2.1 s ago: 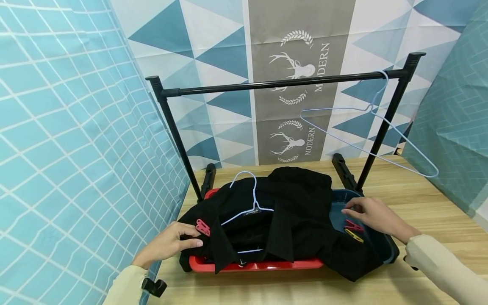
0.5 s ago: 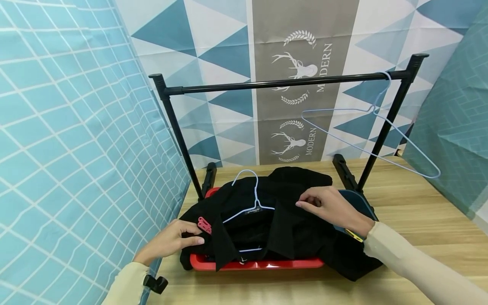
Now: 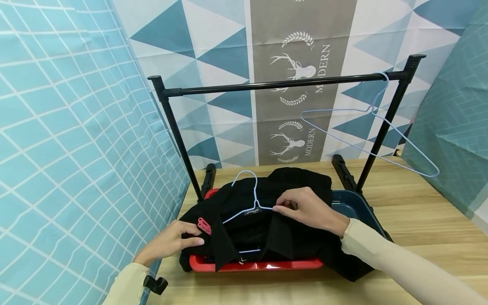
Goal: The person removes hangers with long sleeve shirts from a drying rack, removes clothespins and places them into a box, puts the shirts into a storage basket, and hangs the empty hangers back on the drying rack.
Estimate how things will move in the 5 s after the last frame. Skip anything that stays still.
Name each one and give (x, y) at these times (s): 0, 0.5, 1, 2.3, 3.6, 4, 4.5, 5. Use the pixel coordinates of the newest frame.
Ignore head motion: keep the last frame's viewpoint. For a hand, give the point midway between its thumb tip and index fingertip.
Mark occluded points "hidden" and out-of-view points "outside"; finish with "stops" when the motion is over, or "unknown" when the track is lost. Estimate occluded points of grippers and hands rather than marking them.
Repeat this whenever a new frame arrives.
pink clothespin: (204, 225) (204, 225) (204, 225) (203, 224) (200, 229) (201, 225) (202, 221) (213, 212)
black long sleeve shirt: (286, 225) (284, 231) (286, 233) (285, 209) stops
right hand: (272, 211) (255, 216) (232, 218) (196, 228) (195, 237) (193, 234) (193, 232) (204, 223)

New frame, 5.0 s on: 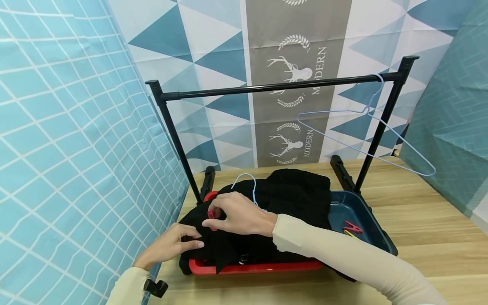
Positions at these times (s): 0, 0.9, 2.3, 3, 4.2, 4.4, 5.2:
pink clothespin: (212, 213) (240, 211) (275, 198) (302, 198) (336, 214) (341, 216) (350, 219)
black long sleeve shirt: (285, 209) (282, 232) (284, 222) stops
right hand: (203, 225) (231, 209) (271, 192) (301, 191) (335, 208) (338, 212) (346, 225)

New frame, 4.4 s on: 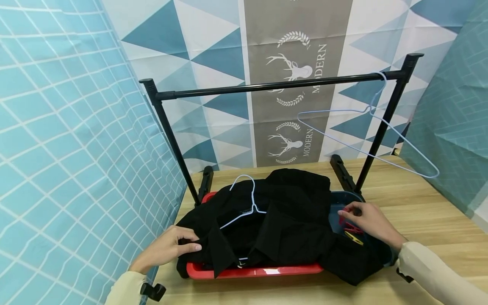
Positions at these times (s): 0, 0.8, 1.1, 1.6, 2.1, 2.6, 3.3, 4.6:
light blue wire hanger: (253, 217) (253, 217) (253, 217) (253, 217) (253, 217) (245, 213) (229, 214) (222, 215)
right hand: (339, 214) (347, 226) (346, 225) (322, 227) (317, 233) (311, 227) (297, 225) (299, 225)

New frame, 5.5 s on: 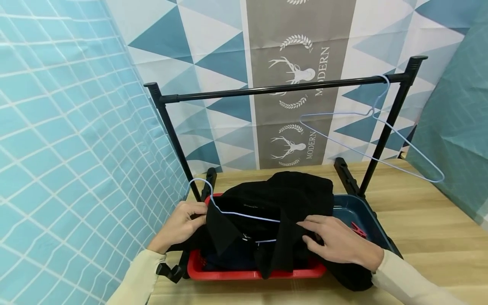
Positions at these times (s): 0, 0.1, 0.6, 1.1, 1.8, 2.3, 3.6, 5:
light blue wire hanger: (221, 216) (221, 216) (220, 217) (220, 215) (216, 213) (219, 210) (223, 207) (225, 207)
right hand: (297, 233) (296, 236) (302, 235) (296, 221) (299, 225) (294, 224) (290, 214) (293, 232)

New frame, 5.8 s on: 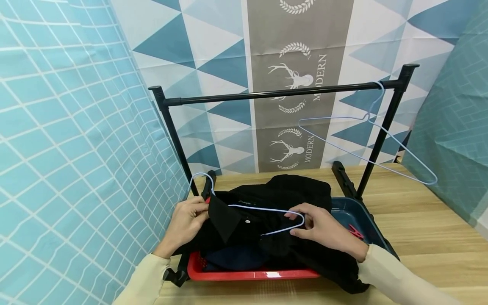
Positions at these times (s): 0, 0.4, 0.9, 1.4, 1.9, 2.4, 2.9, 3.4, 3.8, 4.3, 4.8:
light blue wire hanger: (228, 208) (232, 211) (231, 212) (241, 212) (254, 208) (267, 203) (278, 200) (292, 195) (294, 190) (294, 189) (300, 185)
left hand: (207, 216) (210, 215) (211, 217) (210, 221) (207, 225) (206, 225) (207, 226) (207, 234) (208, 242) (204, 237) (188, 246)
right hand: (286, 226) (281, 221) (281, 221) (294, 217) (310, 213) (322, 212) (332, 210) (346, 207) (346, 207) (347, 207) (351, 206)

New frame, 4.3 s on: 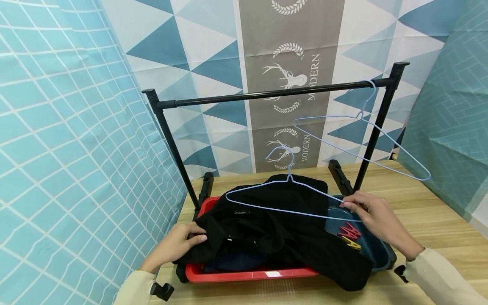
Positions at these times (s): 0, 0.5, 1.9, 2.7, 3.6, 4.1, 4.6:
light blue wire hanger: (290, 189) (295, 184) (327, 146) (340, 131) (342, 134) stops
left hand: (201, 239) (186, 247) (181, 252) (180, 253) (184, 252) (184, 240) (177, 240)
right hand: (342, 205) (346, 204) (373, 179) (383, 161) (375, 185) (344, 254) (343, 259)

